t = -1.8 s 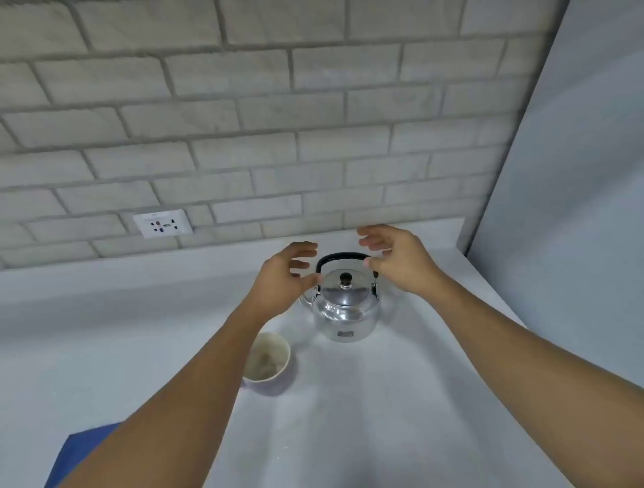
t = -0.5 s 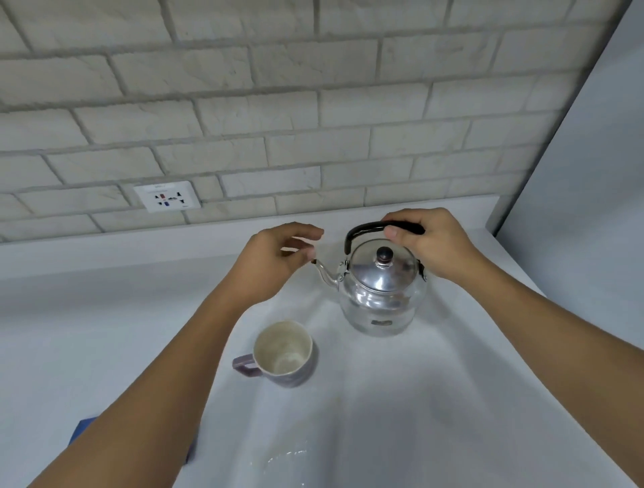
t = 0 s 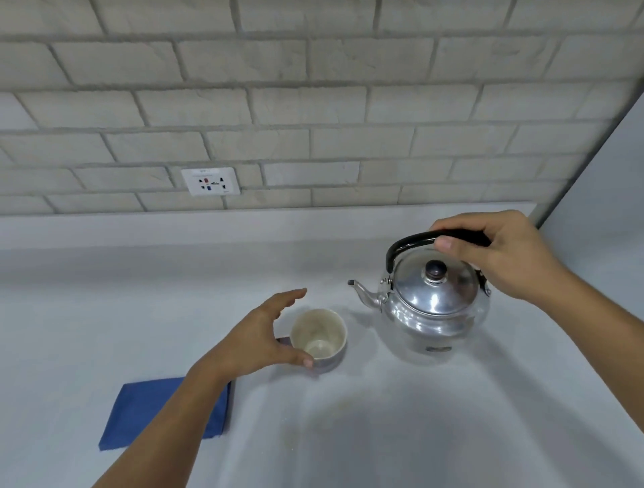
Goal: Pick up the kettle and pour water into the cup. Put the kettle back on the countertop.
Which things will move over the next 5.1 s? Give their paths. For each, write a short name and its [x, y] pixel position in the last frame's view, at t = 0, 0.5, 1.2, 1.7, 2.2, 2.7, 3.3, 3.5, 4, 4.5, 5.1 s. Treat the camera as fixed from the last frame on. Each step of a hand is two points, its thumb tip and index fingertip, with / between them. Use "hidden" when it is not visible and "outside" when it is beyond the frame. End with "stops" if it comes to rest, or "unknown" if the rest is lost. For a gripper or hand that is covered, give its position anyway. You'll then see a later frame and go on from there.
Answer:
silver kettle with black handle: [435, 300] [414, 321] [422, 325] [419, 320] [413, 319] [412, 318] [413, 317] [415, 308] [414, 321] [424, 311] [416, 278]
left hand: [314, 369]/[309, 293] [318, 372]/[313, 307] [317, 370]/[312, 310] [318, 369]/[312, 309] [317, 369]/[312, 310] [317, 368]/[312, 308] [318, 369]/[312, 308] [317, 369]/[312, 309] [317, 369]/[312, 308] [332, 330]/[323, 274] [393, 250]/[396, 230]
right hand: [436, 242]/[430, 233] [396, 276]/[387, 272] [369, 281]/[366, 284] [358, 282]/[355, 284] [347, 279]/[344, 280] [343, 283]/[346, 286] [342, 284]/[349, 286] [354, 271]/[352, 273] [396, 270]/[392, 264] [423, 262]/[421, 259] [426, 227]/[424, 226]

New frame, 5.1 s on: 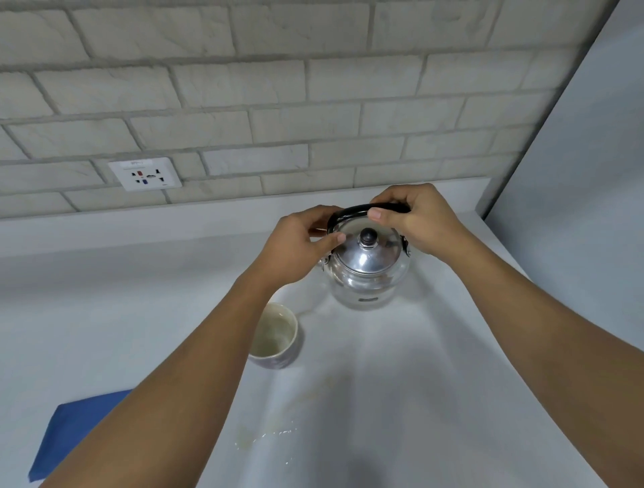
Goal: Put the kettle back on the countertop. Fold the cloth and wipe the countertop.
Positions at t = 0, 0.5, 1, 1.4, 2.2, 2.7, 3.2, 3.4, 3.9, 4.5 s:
blue cloth: [80, 429] [80, 429] [80, 429] [80, 429] [80, 429] [104, 435] outside outside outside [351, 473]
left hand: [340, 237]/[343, 216] [341, 237]/[344, 227] [340, 236]/[341, 227] [329, 235]/[329, 217] [98, 413]/[113, 383] [78, 420]/[95, 403] [68, 468]/[80, 469] outside outside [214, 487]/[206, 423]
right hand: [370, 211]/[369, 210] [369, 220]/[366, 221] [365, 221]/[364, 219] [361, 216]/[360, 207] [139, 389]/[139, 362] [158, 402]/[166, 395] [165, 449]/[158, 452] [258, 452]/[241, 463] [368, 425]/[355, 422] [333, 483]/[375, 434]

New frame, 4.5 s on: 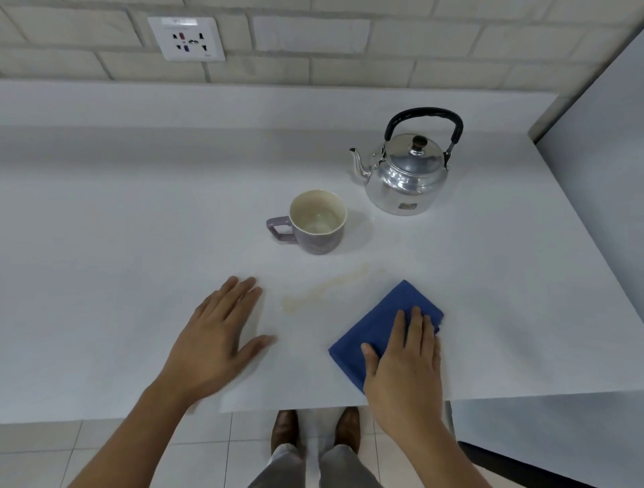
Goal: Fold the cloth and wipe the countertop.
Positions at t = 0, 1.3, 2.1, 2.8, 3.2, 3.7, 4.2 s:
blue cloth: [387, 334] [347, 308] [323, 347] [304, 341] [259, 318] [336, 305] [335, 308]
left hand: [267, 333]/[255, 288] [256, 347]/[242, 287] [246, 358]/[228, 289] [236, 360]/[218, 290] [237, 360]/[218, 291] [238, 357]/[219, 292] [296, 282]/[294, 260]
right hand: [367, 343]/[406, 313] [327, 318]/[337, 281] [314, 366]/[307, 324] [301, 358]/[284, 323] [248, 333]/[241, 295] [325, 316]/[317, 278] [364, 314]/[376, 297]

